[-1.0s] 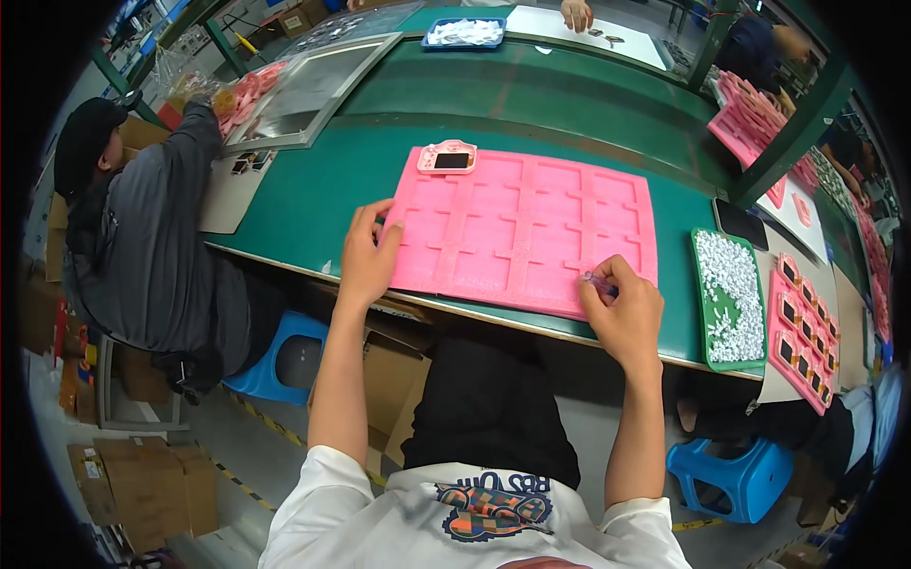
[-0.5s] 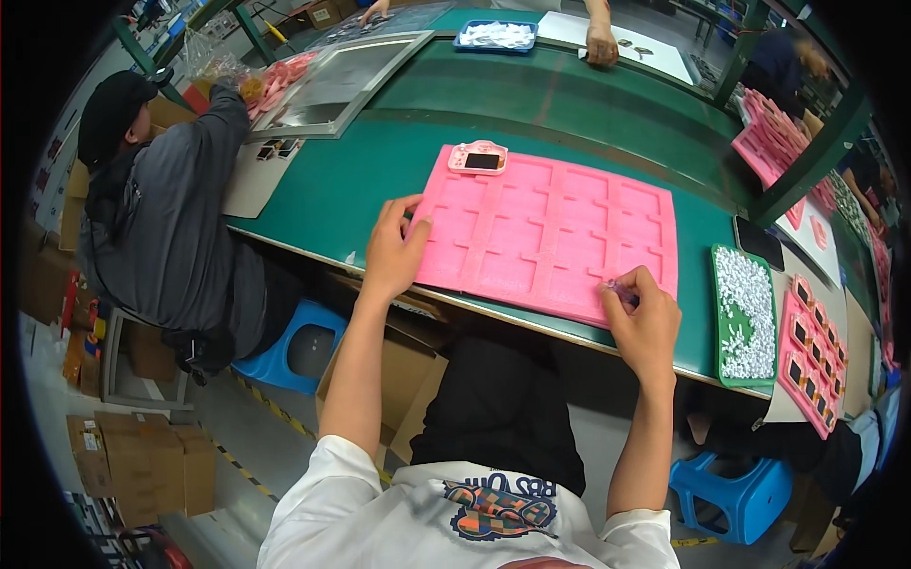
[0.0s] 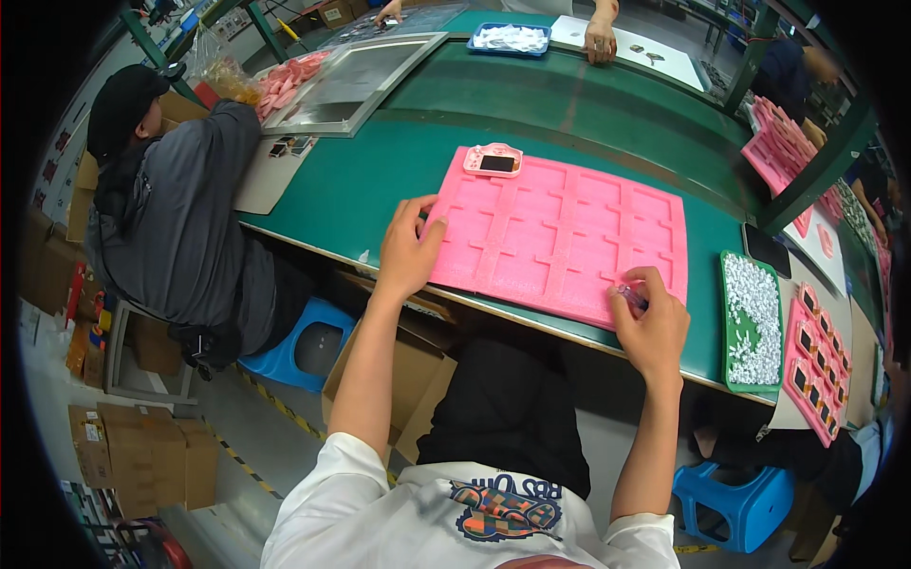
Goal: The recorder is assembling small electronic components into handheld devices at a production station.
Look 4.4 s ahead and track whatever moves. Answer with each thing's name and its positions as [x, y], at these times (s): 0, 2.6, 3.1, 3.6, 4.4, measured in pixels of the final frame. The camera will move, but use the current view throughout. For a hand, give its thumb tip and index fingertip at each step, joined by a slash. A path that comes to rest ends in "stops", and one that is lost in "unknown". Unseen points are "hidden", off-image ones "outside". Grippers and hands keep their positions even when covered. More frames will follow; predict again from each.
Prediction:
small blue-handled screwdriver: [631, 296] [636, 291] [636, 294] [636, 293] [596, 274]
left hand: [438, 224]/[437, 204] [437, 224]/[436, 203] [437, 224]/[437, 203] [432, 227]/[433, 202] [400, 186]/[401, 172]
right hand: [622, 294]/[632, 293] [632, 297]/[635, 289] [633, 304]/[632, 294] [632, 306]/[630, 293] [608, 292]/[609, 285]

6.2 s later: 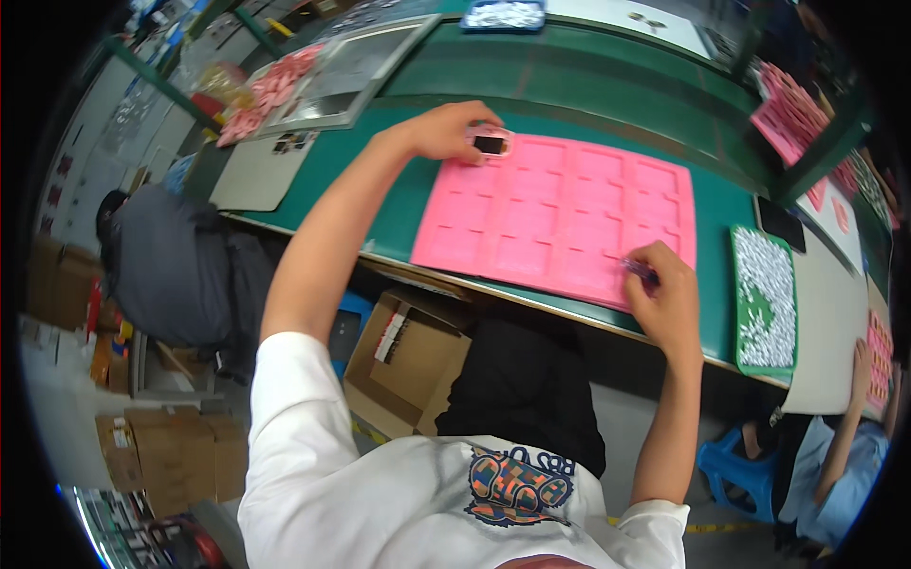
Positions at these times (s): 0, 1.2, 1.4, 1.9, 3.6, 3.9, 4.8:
left hand: [475, 158]/[497, 126] [438, 175]/[433, 161] [439, 176]/[434, 161] [438, 176]/[434, 162] [433, 178]/[428, 164] [422, 181]/[419, 164] [420, 175]/[418, 159]

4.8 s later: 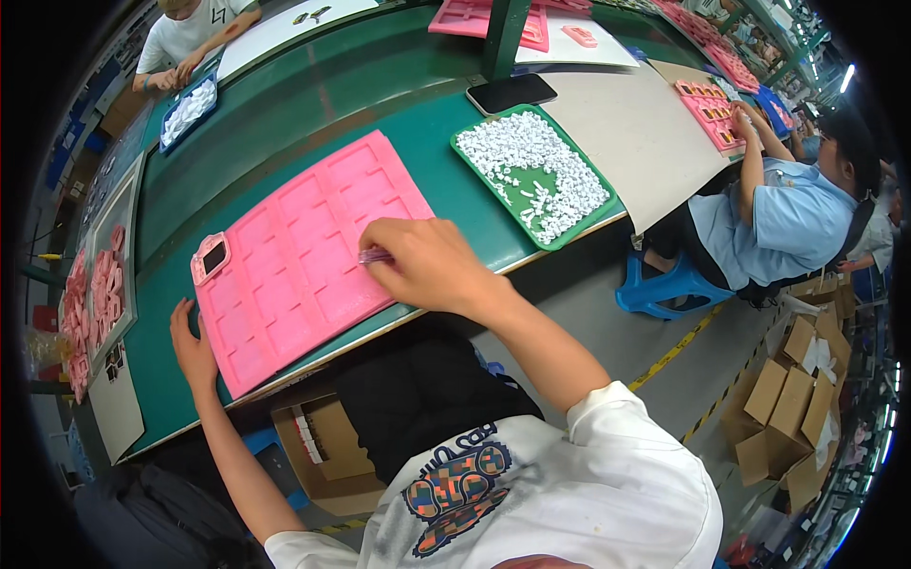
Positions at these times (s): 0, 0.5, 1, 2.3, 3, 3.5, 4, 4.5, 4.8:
small blue-handled screwdriver: [374, 256] [555, 172] [540, 183] [362, 207] [362, 207] [362, 207] [362, 207] hidden hidden
large blue plastic tray: hidden hidden hidden hidden hidden hidden outside [532, 157] [408, 188]
clear plastic bag of white parts: hidden hidden hidden hidden hidden hidden hidden [626, 302] [407, 221]
right hand: [386, 261]/[382, 250] [551, 181]/[540, 167] [539, 189]/[541, 180] unknown

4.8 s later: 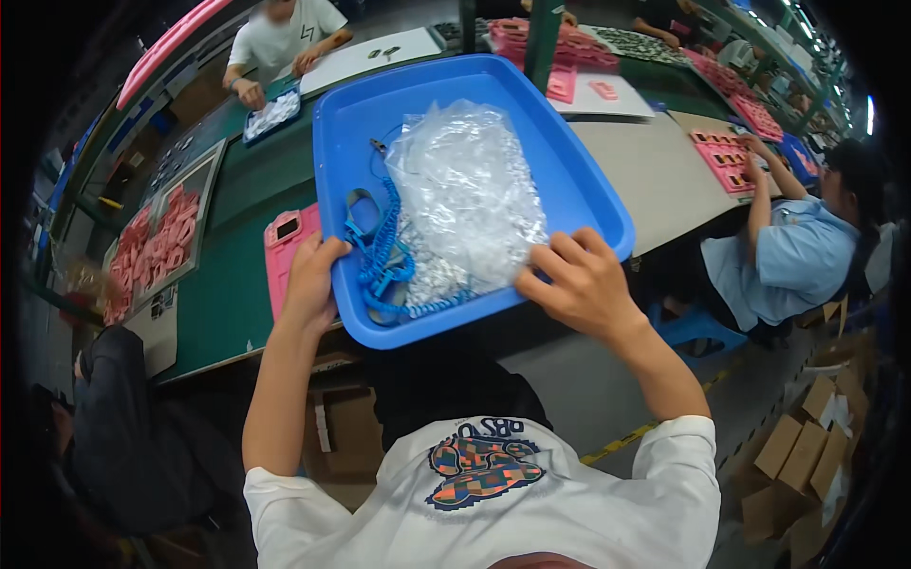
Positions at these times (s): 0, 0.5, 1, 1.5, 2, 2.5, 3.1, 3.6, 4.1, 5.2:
large blue plastic tray: [463, 196] [408, 224] stops
clear plastic bag of white parts: [464, 202] [402, 234] [416, 217] [451, 197] [452, 216] [439, 224] [457, 219] [455, 216] [454, 218] [443, 222]
left hand: [344, 247]/[349, 233] [310, 275]/[307, 264] [385, 242]/[369, 220] [424, 215]/[427, 193] [450, 182]/[458, 164] [422, 181]/[428, 168] [430, 172]/[435, 161] [408, 176]/[413, 167] [410, 183]/[414, 176] [443, 206]/[452, 192]
right hand: [525, 270]/[533, 275] [446, 278]/[453, 266] [459, 207]/[463, 207] [497, 226]/[477, 220] [410, 197]/[401, 190] [402, 221]/[404, 228] [425, 194]/[425, 208] [532, 171]/[543, 180] [535, 194]/[534, 179] [477, 255]/[468, 232]

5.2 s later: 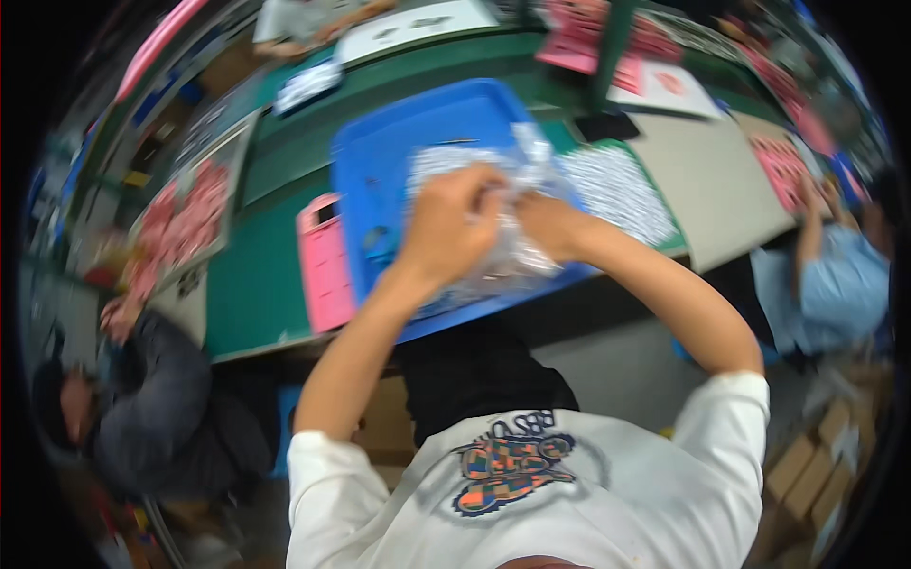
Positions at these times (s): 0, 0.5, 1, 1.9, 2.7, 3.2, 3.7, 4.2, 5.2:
clear plastic bag of white parts: [491, 220] [478, 212] [446, 223] [486, 226] stops
left hand: [492, 204]/[503, 189] [521, 185]/[529, 181] [528, 171]/[537, 168] [463, 173]/[472, 162] [447, 175]/[452, 169] [440, 172]/[445, 166] [435, 172]/[440, 166] [438, 172]/[444, 167] [453, 180]/[462, 173]
right hand: [525, 253]/[517, 226] [536, 163]/[527, 152] [542, 211]/[517, 184] [459, 231]/[455, 213] [482, 230]/[493, 221] [493, 201]/[506, 202] [596, 162]/[600, 164] [600, 178]/[595, 162] [509, 220]/[483, 208]

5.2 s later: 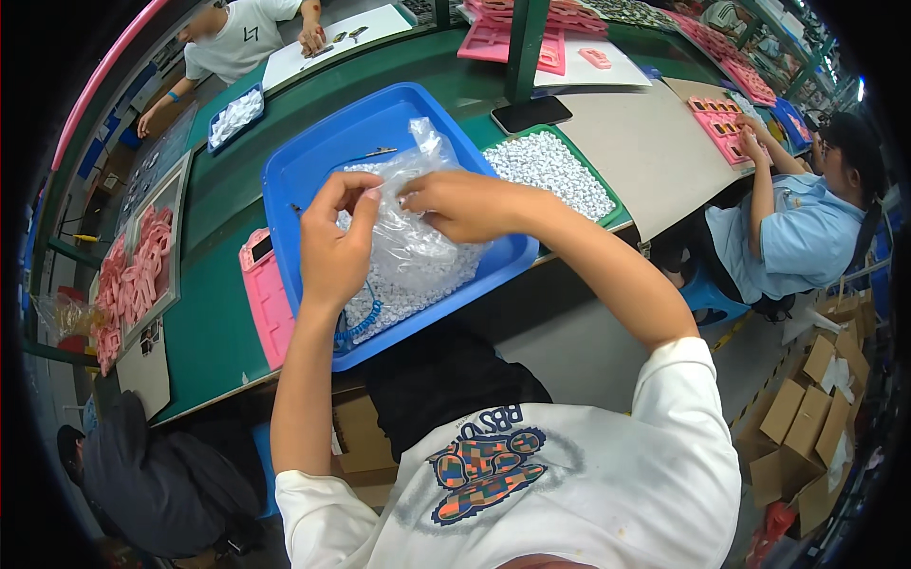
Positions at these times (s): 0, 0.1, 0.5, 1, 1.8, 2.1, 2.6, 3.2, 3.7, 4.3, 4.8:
clear plastic bag of white parts: [419, 235] [417, 232] [413, 235] [410, 234] [405, 238] [407, 232] [402, 232] [399, 228] [400, 228] [379, 224] [328, 237]
left hand: [370, 197]/[377, 187] [376, 195]/[384, 185] [385, 191]/[395, 183] [382, 180]/[393, 172] [355, 187]/[362, 175] [342, 180]/[347, 170] [325, 188]/[329, 179] [317, 195]/[318, 185] [313, 197]/[316, 186] [280, 199]/[283, 187] [229, 236]/[229, 219]
right hand: [436, 226]/[409, 219] [413, 264]/[385, 230] [412, 285]/[368, 225] [388, 281]/[353, 262] [390, 247]/[390, 231] [397, 247]/[404, 233] [498, 166]/[507, 158] [533, 171]/[535, 158] [543, 160]/[527, 155] [523, 139]/[532, 142] [524, 232]/[527, 224]

